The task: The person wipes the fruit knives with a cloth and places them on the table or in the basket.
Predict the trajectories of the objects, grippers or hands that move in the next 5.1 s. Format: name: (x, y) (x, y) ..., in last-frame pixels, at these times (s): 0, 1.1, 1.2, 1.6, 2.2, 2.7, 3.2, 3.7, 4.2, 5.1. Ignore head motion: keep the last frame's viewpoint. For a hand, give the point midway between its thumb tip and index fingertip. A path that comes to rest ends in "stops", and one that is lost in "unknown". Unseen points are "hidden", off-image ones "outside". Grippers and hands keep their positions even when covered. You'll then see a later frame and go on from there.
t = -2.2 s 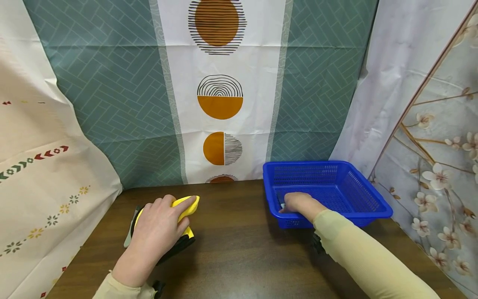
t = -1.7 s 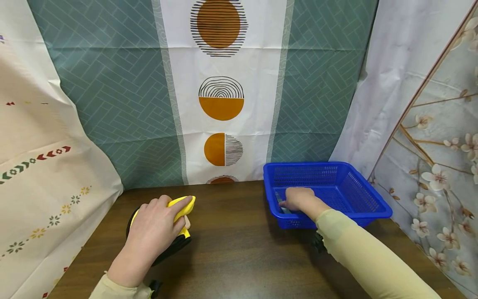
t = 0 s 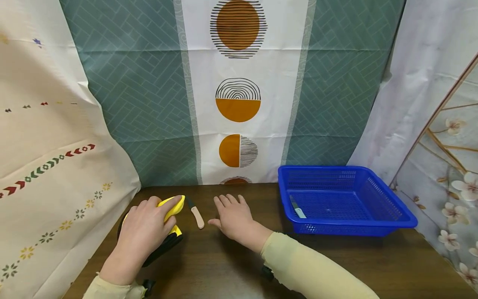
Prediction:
pink-handled fruit knife: (195, 212) (196, 211) (196, 210) (200, 211) (206, 212) (206, 212) (206, 211) (208, 214) (214, 212) (223, 211)
right hand: (210, 210) (194, 235) (195, 235) (201, 235) (208, 231) (210, 223) (212, 221) (219, 221) (219, 221) (229, 221)

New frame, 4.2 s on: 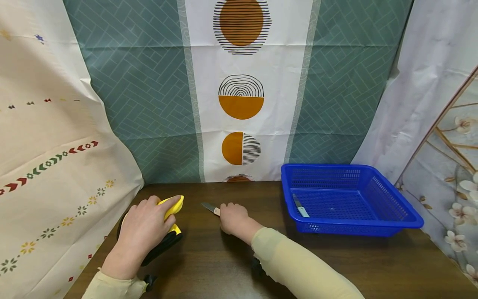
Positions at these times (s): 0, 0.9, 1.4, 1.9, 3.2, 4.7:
yellow and black cloth: (170, 214) (174, 213) (192, 207) (210, 203) (240, 207) (229, 203)
pink-handled fruit knife: (216, 211) (223, 210) (236, 207) (249, 203) (258, 200) (259, 199)
left hand: (172, 208) (176, 207) (192, 202) (212, 197) (242, 202) (232, 198)
right hand: (221, 218) (231, 219) (243, 215) (256, 210) (263, 204) (263, 204)

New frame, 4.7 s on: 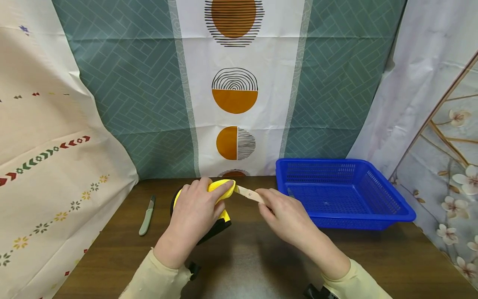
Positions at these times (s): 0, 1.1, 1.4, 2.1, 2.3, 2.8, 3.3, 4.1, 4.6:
yellow and black cloth: (221, 198) (211, 192) (220, 195) (234, 203) (234, 203) (232, 203) (229, 201) (219, 196) (212, 194)
left hand: (224, 193) (213, 187) (223, 191) (236, 200) (235, 200) (234, 200) (231, 198) (222, 192) (215, 190)

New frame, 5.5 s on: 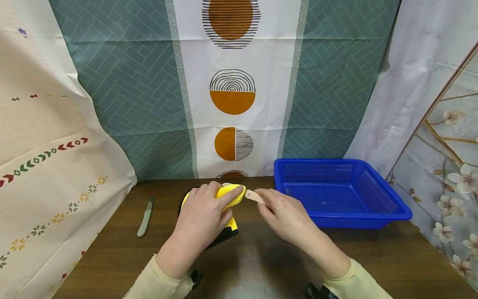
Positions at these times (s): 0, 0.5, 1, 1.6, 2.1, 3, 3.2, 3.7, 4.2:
yellow and black cloth: (231, 203) (232, 203) (231, 202) (225, 200) (220, 197) (211, 193) (209, 193) (210, 192) (214, 193)
left hand: (232, 199) (234, 200) (231, 199) (227, 196) (223, 194) (213, 190) (212, 189) (212, 188) (217, 189)

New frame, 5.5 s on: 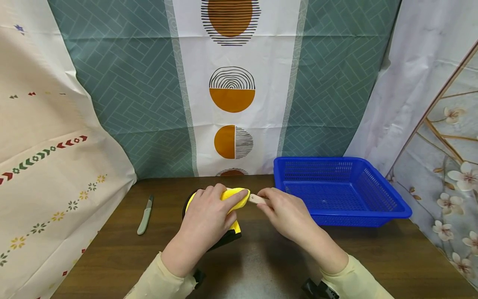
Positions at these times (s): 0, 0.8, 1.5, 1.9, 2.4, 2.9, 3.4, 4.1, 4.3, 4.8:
yellow and black cloth: (235, 205) (235, 205) (232, 203) (229, 202) (225, 200) (219, 198) (213, 195) (230, 202) (234, 204) (235, 206)
left hand: (236, 202) (237, 203) (234, 201) (231, 198) (227, 197) (223, 194) (216, 192) (232, 198) (235, 201) (237, 204)

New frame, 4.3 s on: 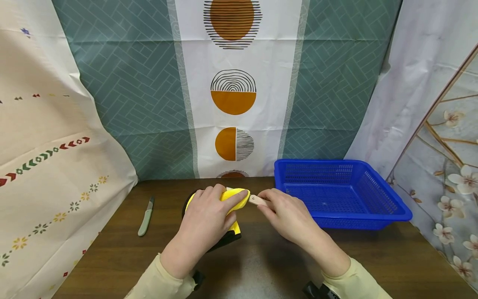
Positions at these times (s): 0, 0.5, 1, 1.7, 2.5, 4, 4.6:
yellow and black cloth: (235, 205) (236, 207) (233, 205) (226, 202) (219, 198) (237, 208) (233, 206)
left hand: (236, 203) (238, 205) (234, 203) (228, 199) (221, 195) (239, 206) (235, 203)

